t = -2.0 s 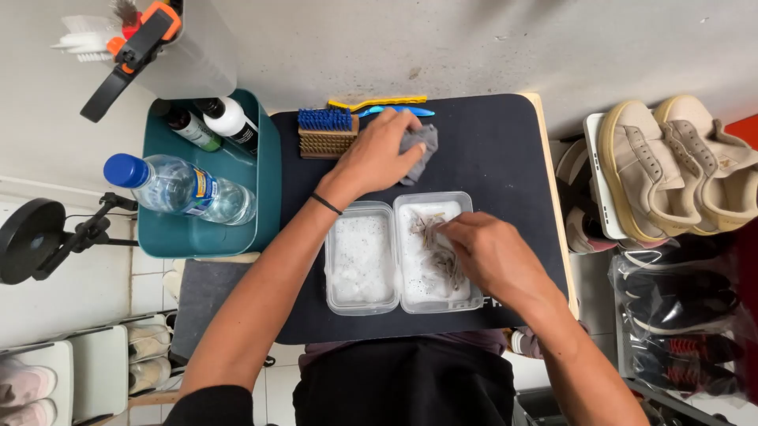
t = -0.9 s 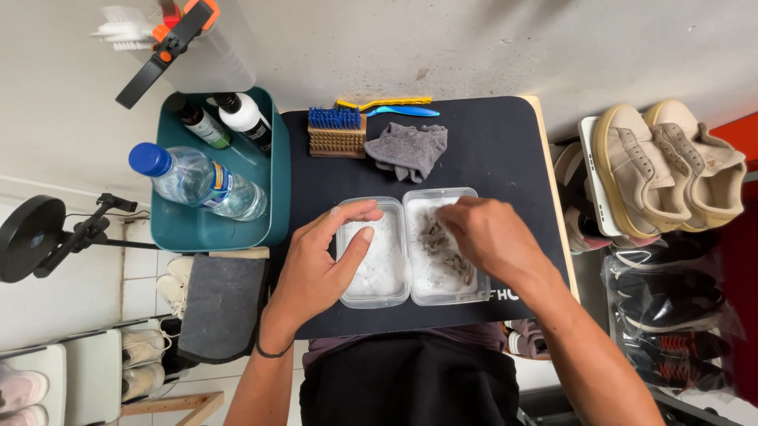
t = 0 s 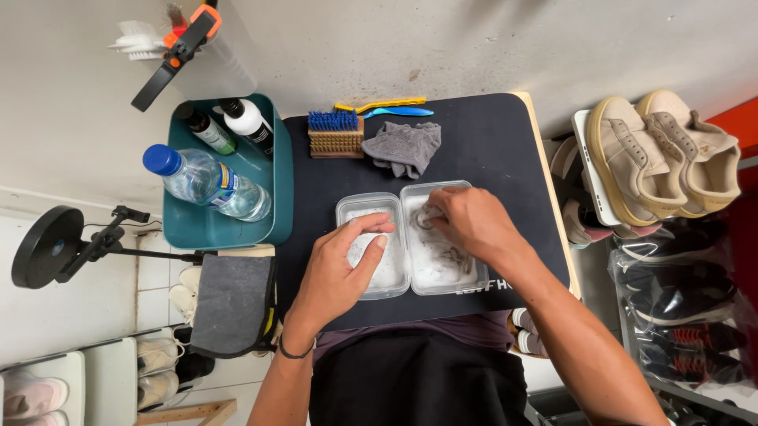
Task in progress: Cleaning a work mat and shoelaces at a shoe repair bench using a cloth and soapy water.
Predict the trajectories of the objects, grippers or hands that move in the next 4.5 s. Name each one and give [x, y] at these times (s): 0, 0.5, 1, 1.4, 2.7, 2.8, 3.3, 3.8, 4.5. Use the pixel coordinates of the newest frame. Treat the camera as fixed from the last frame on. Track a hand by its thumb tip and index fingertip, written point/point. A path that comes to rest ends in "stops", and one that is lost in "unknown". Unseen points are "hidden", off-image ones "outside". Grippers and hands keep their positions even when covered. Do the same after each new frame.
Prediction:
beige shoelace: [428, 218] [428, 222] [427, 220] [426, 221] [424, 220] [423, 224] [424, 216] [439, 203] [430, 210]
left hand: [381, 240]/[389, 218] [396, 229]/[404, 210] [405, 228]/[412, 210] [416, 228]/[425, 210] [408, 227]/[424, 214] [408, 227]/[424, 214] [410, 218]/[426, 204] [414, 211]/[429, 201] [410, 197]/[424, 186]
right hand: [437, 223]/[432, 209] [436, 231]/[430, 225] [437, 229]/[430, 228] [442, 228]/[436, 230] [438, 230]/[431, 226] [436, 227]/[433, 221] [435, 235]/[430, 234] [455, 206]/[449, 204] [443, 220]/[437, 211]

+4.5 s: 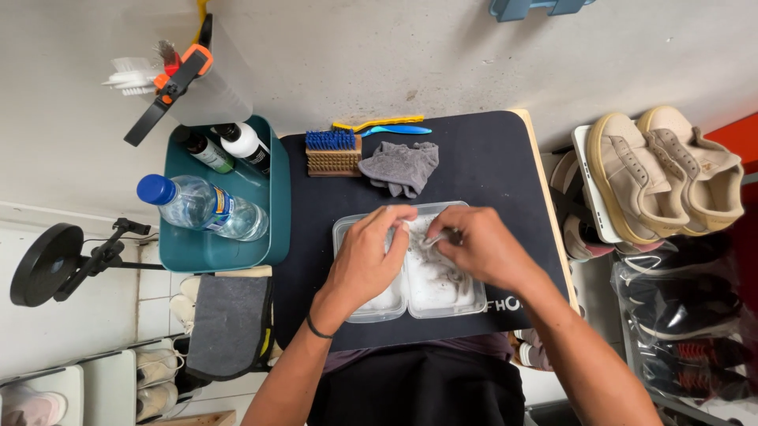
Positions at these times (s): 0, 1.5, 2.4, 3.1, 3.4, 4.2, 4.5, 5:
left hand: [403, 227]/[417, 215] [440, 196]/[453, 203] [442, 201]/[449, 250] [430, 196]/[437, 240] [435, 199]/[451, 204] [429, 203]/[446, 202] [433, 208]/[448, 212] [426, 196]/[435, 239]
right hand: [438, 246]/[432, 238] [462, 245]/[444, 251] [475, 209]/[459, 207] [474, 206]/[460, 201] [474, 206]/[460, 200] [420, 246]/[432, 243] [420, 241]/[446, 231] [465, 202]/[468, 216]

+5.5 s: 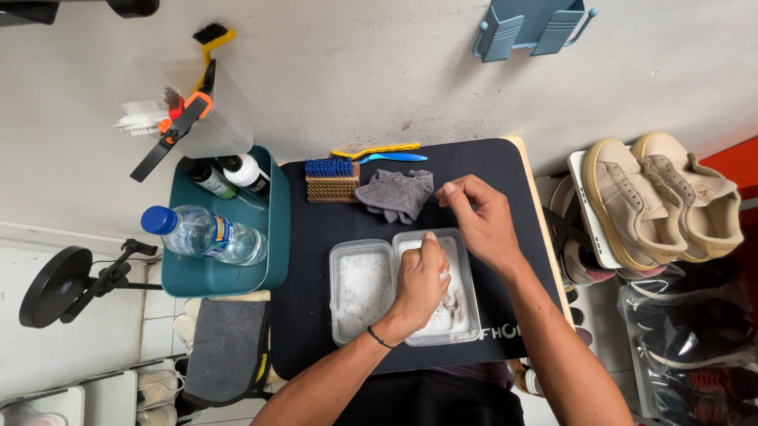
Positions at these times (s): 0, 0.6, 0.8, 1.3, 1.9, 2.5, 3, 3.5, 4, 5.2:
gray cloth: [396, 193] [396, 193] [390, 193] [409, 192] [447, 173] [391, 182] [419, 128] [425, 128] [424, 135] [411, 173]
left hand: [431, 228]/[430, 273] [424, 229]/[425, 271] [426, 231]/[425, 272] [431, 235]/[428, 260] [388, 190]/[411, 195] [387, 145]/[426, 146] [349, 132]/[410, 127] [430, 189]/[373, 137] [433, 219]/[423, 203] [376, 117]/[384, 92]
right hand: [448, 185]/[443, 207] [420, 201]/[423, 200] [407, 218]/[415, 198] [435, 159]/[441, 164] [487, 133]/[467, 115] [408, 185]/[417, 144] [439, 117]/[445, 93] [450, 103]/[456, 80] [444, 106]/[450, 88] [433, 162]/[415, 157]

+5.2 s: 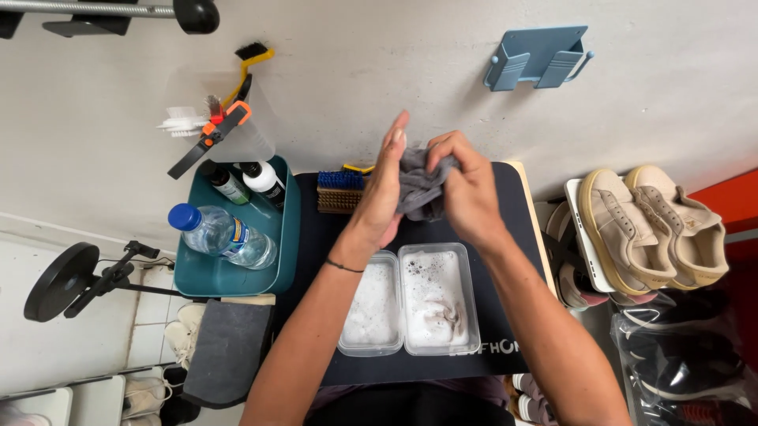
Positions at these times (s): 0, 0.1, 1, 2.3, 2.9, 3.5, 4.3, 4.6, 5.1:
gray cloth: [422, 186] [421, 182] [417, 197] [412, 196] [429, 203] [452, 200] [416, 205] [416, 208] [427, 194]
left hand: [397, 132]/[401, 111] [403, 134]/[404, 115] [395, 148]/[410, 178] [442, 227]/[449, 203] [461, 245]/[446, 237] [451, 196]/[443, 152] [396, 142]/[415, 165] [386, 144]/[404, 184] [399, 151]/[416, 156]
right hand: [443, 176]/[428, 170] [435, 186]/[411, 157] [454, 178]/[462, 158] [417, 200]/[400, 176] [408, 210]/[405, 205] [466, 161]/[447, 166] [486, 172]/[460, 170] [479, 173]/[454, 171] [437, 167]/[446, 134]

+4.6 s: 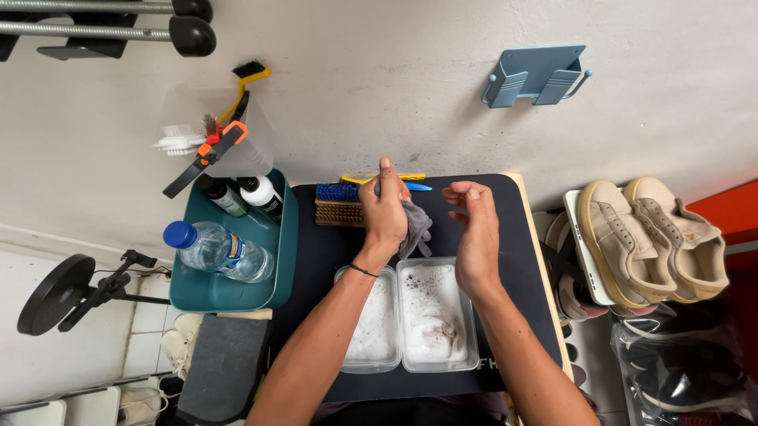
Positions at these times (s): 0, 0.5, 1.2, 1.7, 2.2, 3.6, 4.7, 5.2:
gray cloth: [412, 224] [423, 212] [443, 208] [415, 202] [424, 205] [390, 204] [408, 214] [414, 216]
beige shoelace: hidden hidden hidden hidden hidden [417, 221] [487, 195] [488, 199]
left hand: [382, 160]/[401, 200] [395, 170]/[412, 174] [421, 195]/[421, 165] [405, 177]/[405, 183] [408, 186]/[383, 189] [382, 178]/[390, 193] [416, 196]/[407, 201] [438, 222]/[400, 193]
right hand: [476, 191]/[450, 188] [433, 185]/[443, 152] [467, 166]/[445, 181] [426, 193]/[435, 179] [456, 180]/[455, 178] [410, 236]/[416, 208] [491, 194]/[497, 192] [502, 223]/[494, 215]

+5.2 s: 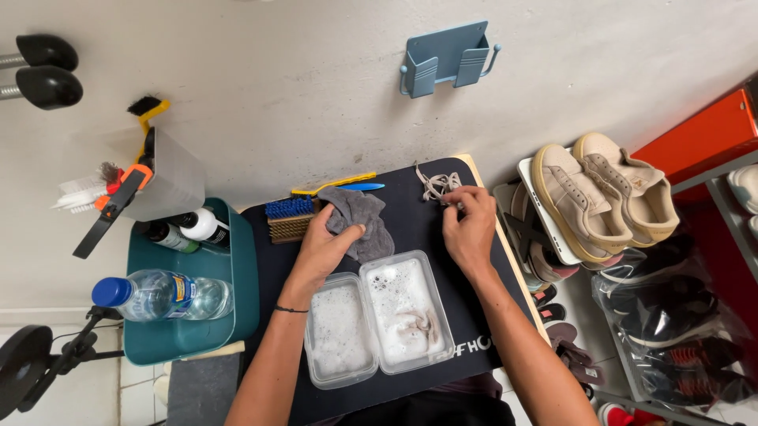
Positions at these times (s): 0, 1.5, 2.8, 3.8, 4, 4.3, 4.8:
beige shoelace: [417, 328] [417, 328] [402, 313] [391, 298] [398, 311] [395, 305] [395, 314]
left hand: [383, 224]/[345, 199] [359, 253]/[341, 209] [363, 247]/[354, 220] stops
right hand: [453, 208]/[444, 203] [376, 260]/[378, 256] [406, 310]/[395, 296] [403, 310]/[399, 296] [412, 311]/[395, 311] [404, 305]/[396, 298] [404, 326]/[395, 316]

